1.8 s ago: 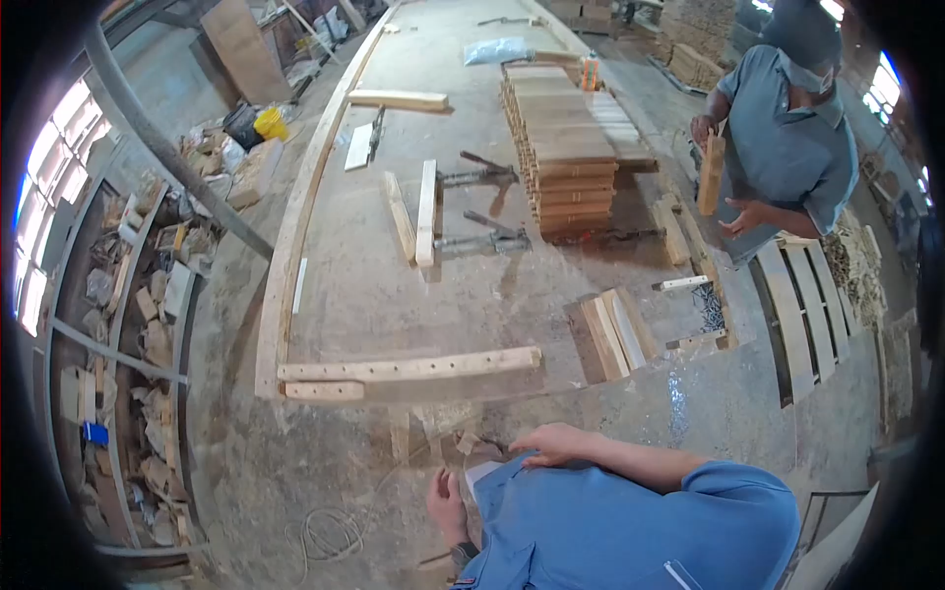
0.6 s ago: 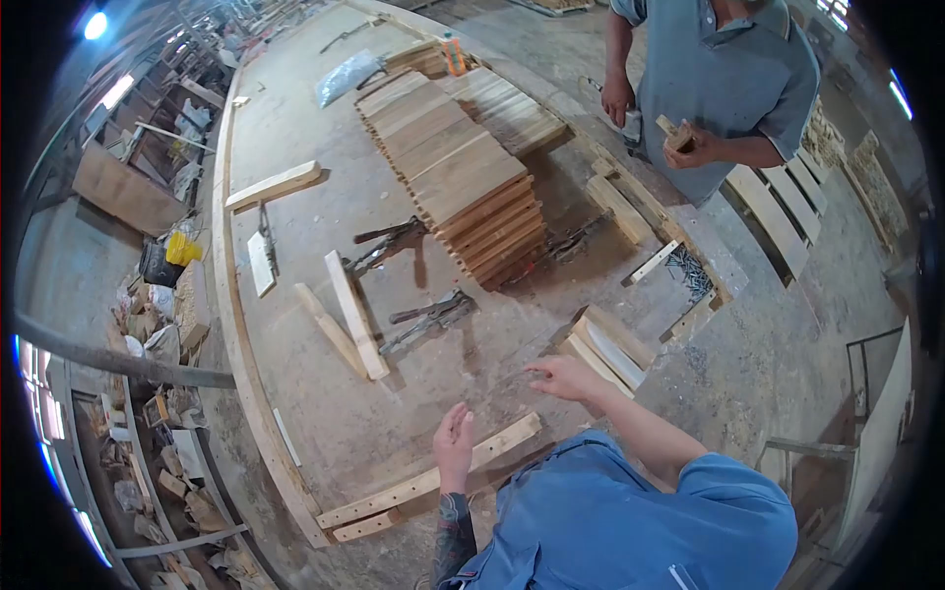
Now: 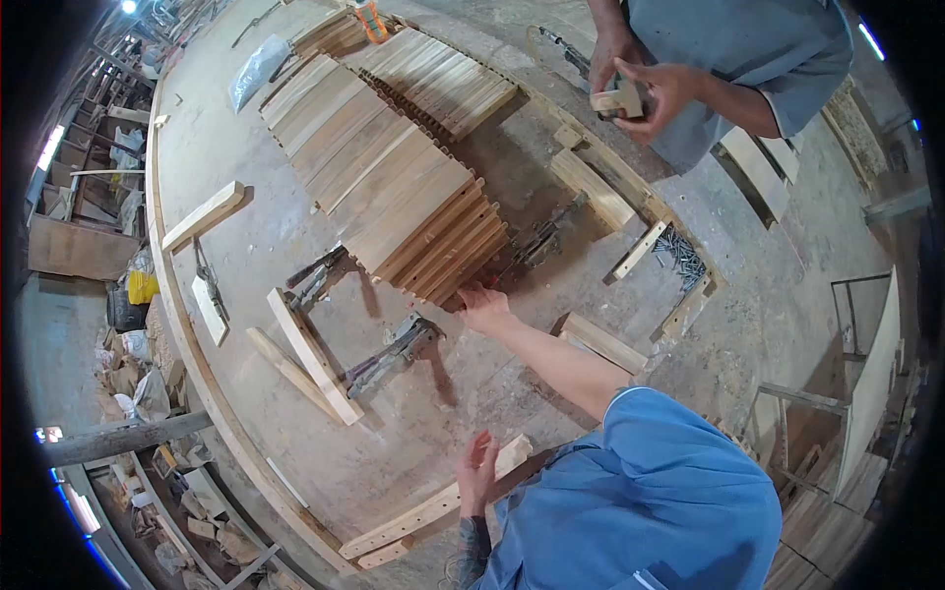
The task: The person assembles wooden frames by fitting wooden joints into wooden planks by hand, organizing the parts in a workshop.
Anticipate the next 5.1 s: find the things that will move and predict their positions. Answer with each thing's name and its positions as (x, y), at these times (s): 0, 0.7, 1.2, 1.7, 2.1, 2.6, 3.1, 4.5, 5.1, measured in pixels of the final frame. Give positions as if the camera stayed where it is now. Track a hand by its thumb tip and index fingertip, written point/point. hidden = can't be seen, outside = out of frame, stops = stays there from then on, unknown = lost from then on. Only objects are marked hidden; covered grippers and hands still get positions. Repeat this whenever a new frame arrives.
bundle of wooden slats with dowel ends: (437, 236) (437, 236) (437, 236) (437, 236) (428, 238) (435, 241) (437, 249) (449, 249) (454, 267)
metal toggle clamp with red handle: (526, 251) (525, 248) (531, 247) (543, 229) stops
left hand: (496, 444)/(488, 432) (476, 424)/(468, 411) (415, 389)/(412, 380) (308, 285)/(330, 269) (383, 277)/(394, 278) (374, 293)/(389, 289) (422, 328)/(420, 314) (375, 264)/(394, 266) (403, 224)/(423, 235)
right hand: (456, 309)/(457, 287) (478, 294)/(477, 276) (480, 296)/(479, 274) (507, 172)/(505, 178) (481, 176)/(478, 185) (485, 177)/(484, 185) (483, 181)/(481, 184) (489, 277)/(491, 270) (492, 242)/(488, 251)

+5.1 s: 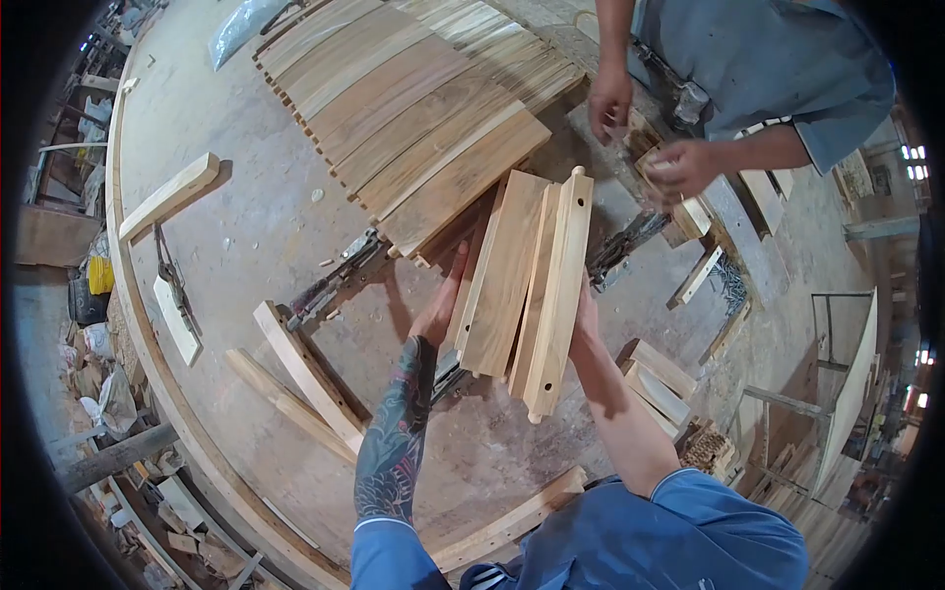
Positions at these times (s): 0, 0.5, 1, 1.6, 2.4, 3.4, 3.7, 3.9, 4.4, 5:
bundle of wooden slats with dowel ends: (524, 288) (525, 302) (523, 326) (530, 338) (540, 355) (584, 468) (598, 491) (604, 503) (597, 505) (620, 530)
right hand: (582, 264)/(561, 269) (588, 259)/(563, 265) (592, 270)/(575, 284) (598, 275)/(571, 280) (606, 289)/(577, 278) (635, 411)/(612, 386) (650, 447)/(627, 425) (651, 472)/(625, 452) (648, 485)/(618, 467) (676, 510)/(651, 489)

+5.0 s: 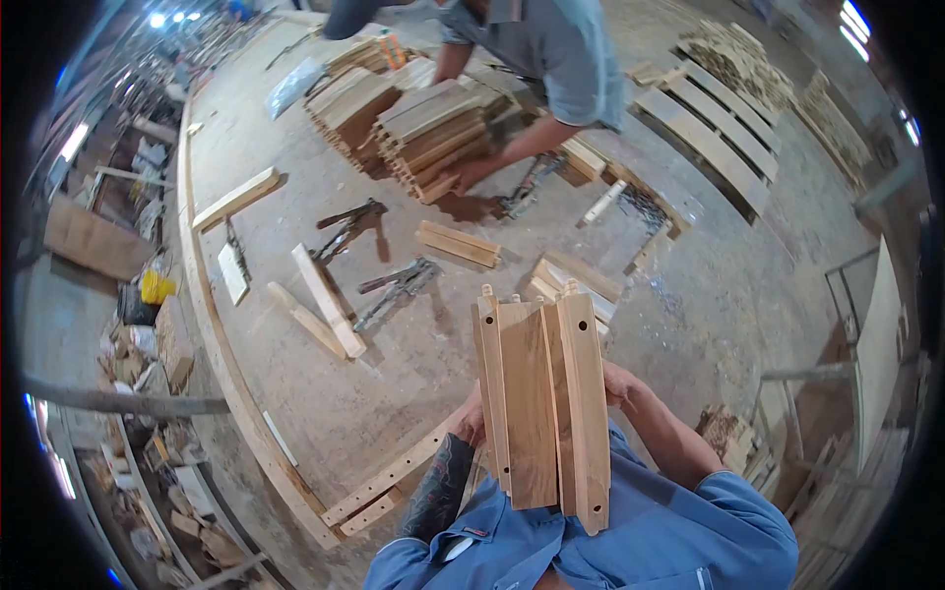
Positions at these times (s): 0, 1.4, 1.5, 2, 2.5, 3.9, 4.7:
bundle of wooden slats with dowel ends: (540, 404) (835, 261) (843, 254) (869, 225) (877, 196) (917, 285) hidden
left hand: (502, 377)/(510, 374) (814, 230)/(811, 238) (812, 213)/(808, 221) (853, 205)/(850, 211) (870, 181)/(868, 187) (918, 279)/(915, 282) unknown
right hand: (579, 357)/(560, 350) (855, 272)/(842, 271) (863, 264)/(851, 261) (885, 237)/(874, 236) (886, 208)/(879, 204) (919, 296)/(915, 296) unknown

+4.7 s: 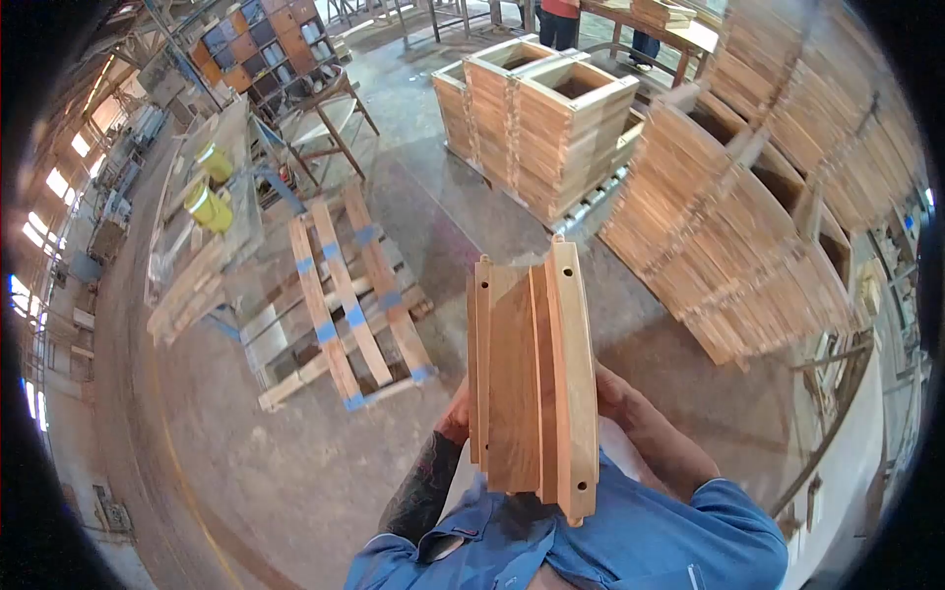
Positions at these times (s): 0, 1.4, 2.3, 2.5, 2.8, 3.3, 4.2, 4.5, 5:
bundle of wooden slats with dowel ends: (532, 381) (389, 43) (384, 11) (387, 5) outside outside outside stops
left hand: (482, 364)/(495, 356) (356, 17)/(362, 22) outside outside outside outside outside unknown
right hand: (583, 349)/(556, 339) (401, 22)/(392, 34) outside/(388, 4) outside/(391, 1) outside outside outside outside outside

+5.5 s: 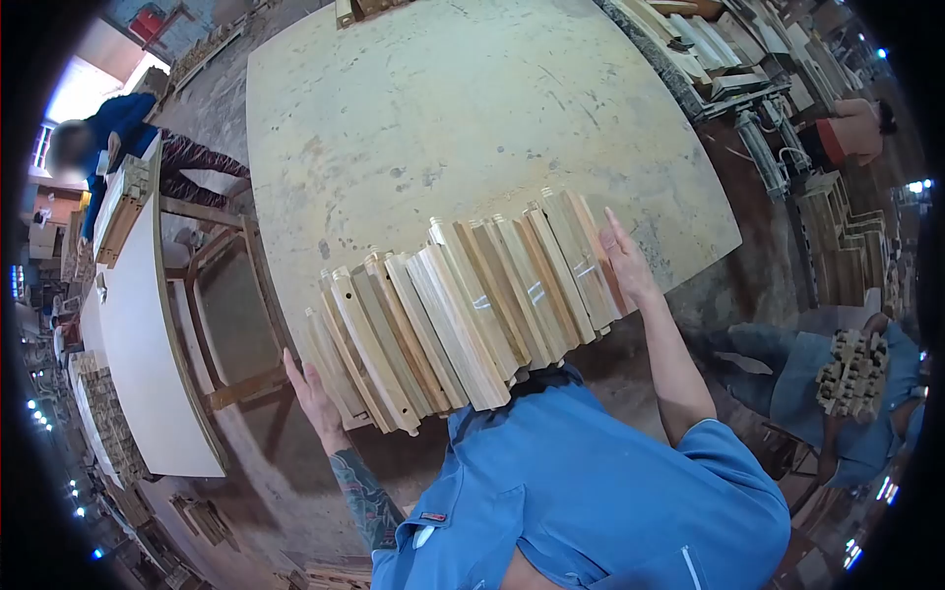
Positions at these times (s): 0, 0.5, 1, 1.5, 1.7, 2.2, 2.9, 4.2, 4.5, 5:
left hand: (308, 365)/(288, 348) (324, 369)/(312, 356) (315, 354)/(311, 351) (316, 353)/(309, 351) (316, 352)/(309, 350) (316, 352)/(296, 322) (275, 306)/(289, 277) (424, 186)/(471, 193) (447, 197)/(487, 210) (364, 149)/(411, 146)
right hand: (600, 233)/(609, 210) (485, 375)/(498, 346) (454, 412)/(466, 393) (690, 408)/(616, 410) (685, 369)/(612, 373) (563, 325)/(555, 326) (411, 452)/(429, 434) (512, 444)/(532, 421) (517, 412)/(533, 381) (549, 463)/(575, 446)

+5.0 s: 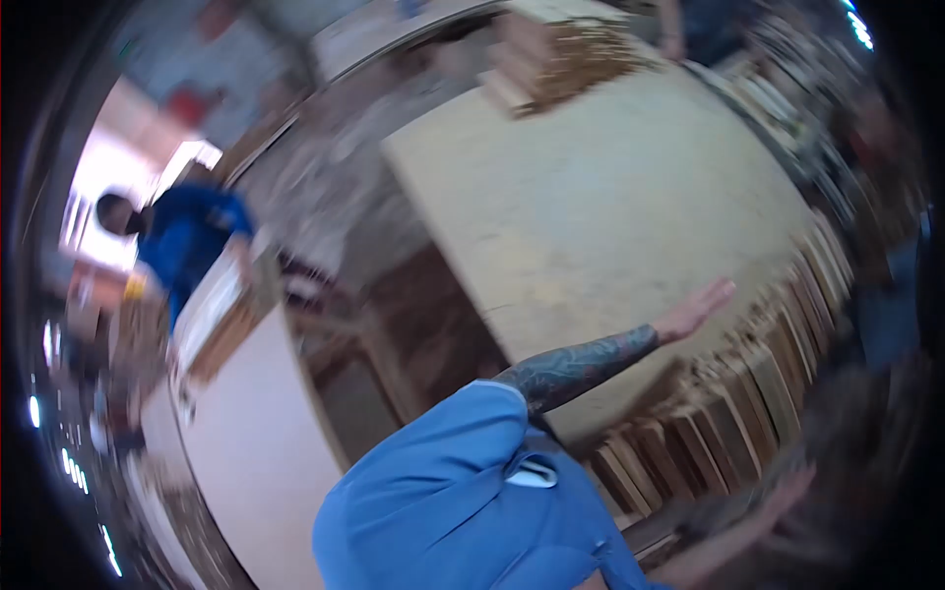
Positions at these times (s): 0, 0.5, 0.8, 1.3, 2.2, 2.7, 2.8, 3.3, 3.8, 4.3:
set of wooden planks with glued mortise holes: (219, 310) (219, 310) (219, 310) (219, 310) (219, 297) (314, 214) (379, 204) (549, 244) (553, 251) (540, 225)
left hand: (723, 291)/(723, 279) (354, 311)/(360, 295) (205, 310)/(200, 306) (166, 347)/(176, 346) (164, 335)/(181, 329) (211, 198)/(238, 194) (278, 154)/(305, 157) (489, 142)/(506, 156) (535, 174)/(528, 176) (494, 261)/(507, 272)
right hand: (796, 474)/(803, 458) (583, 260)/(594, 243) (278, 308)/(281, 286) (238, 245)/(254, 234) (238, 244)/(252, 230) (379, 208)/(408, 189) (469, 228)/(493, 209) (622, 313)/(645, 314) (553, 277)/(544, 293) (557, 182)/(584, 199)

